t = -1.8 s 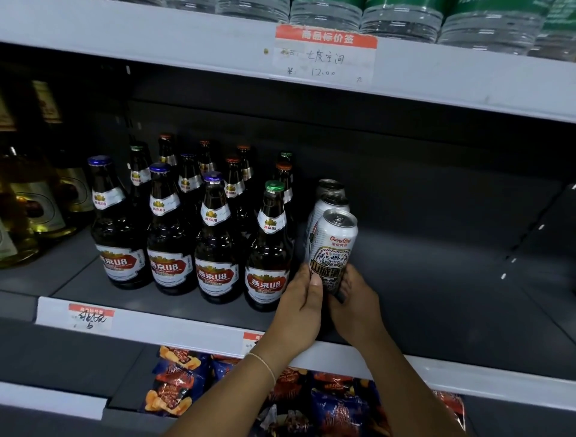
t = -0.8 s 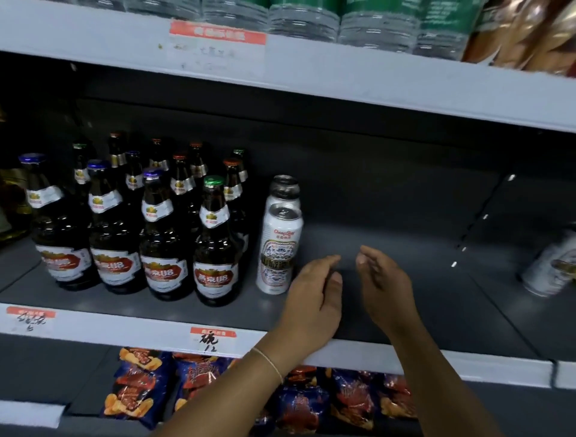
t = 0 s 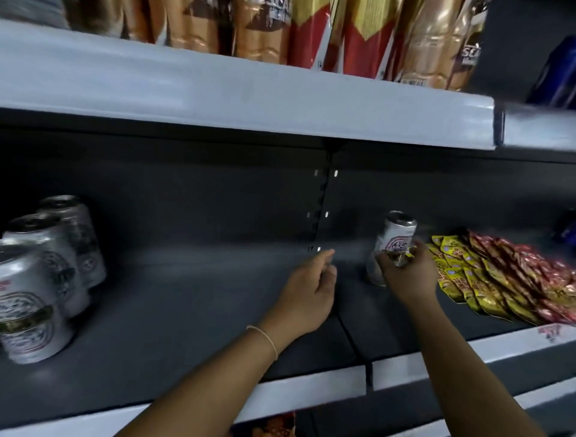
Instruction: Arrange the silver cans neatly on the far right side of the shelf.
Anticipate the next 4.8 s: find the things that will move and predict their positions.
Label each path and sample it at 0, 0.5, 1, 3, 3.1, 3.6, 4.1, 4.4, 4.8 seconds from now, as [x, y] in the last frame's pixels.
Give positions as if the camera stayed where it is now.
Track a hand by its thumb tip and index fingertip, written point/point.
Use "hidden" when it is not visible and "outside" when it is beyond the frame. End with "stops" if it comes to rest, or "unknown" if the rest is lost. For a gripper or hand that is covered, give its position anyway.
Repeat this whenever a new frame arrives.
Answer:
silver beer can: [392, 247] [390, 247] [249, 276] outside outside [12, 313] [28, 333] [34, 331] [36, 328]
left hand: [332, 264]/[333, 248] [316, 276]/[316, 261] [204, 287]/[209, 269] outside outside outside outside outside outside
right hand: [378, 255]/[395, 248] [372, 251]/[396, 239] [220, 295]/[245, 265] outside outside outside outside outside outside

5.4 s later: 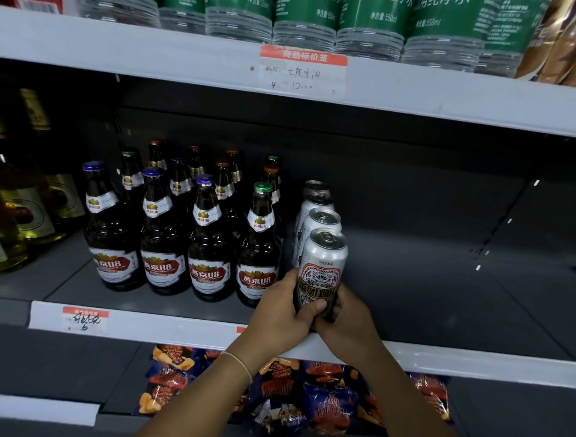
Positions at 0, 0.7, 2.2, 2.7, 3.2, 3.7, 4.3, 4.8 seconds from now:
left hand: [323, 299]/[313, 268] [333, 309]/[312, 269] [327, 301]/[304, 274] [324, 300]/[301, 274] [326, 303]/[305, 278] [321, 309]/[304, 279] stops
right hand: [310, 315]/[311, 284] [353, 252]/[349, 243] unknown

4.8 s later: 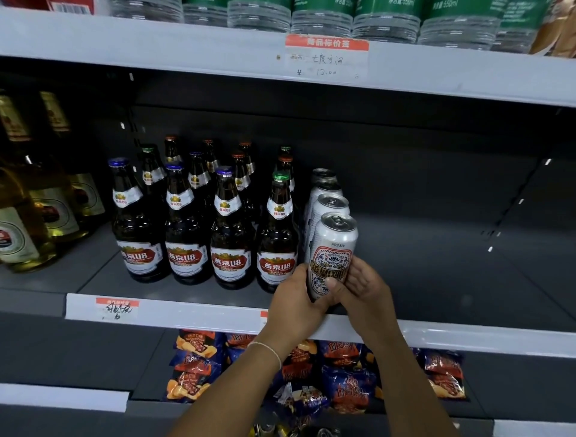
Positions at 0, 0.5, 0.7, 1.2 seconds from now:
left hand: [338, 290]/[320, 265] [337, 292]/[320, 267] [338, 292]/[322, 266] [330, 299]/[318, 275]
right hand: [327, 284]/[337, 255] [328, 284]/[338, 255] [328, 285]/[337, 257] [328, 291]/[334, 275]

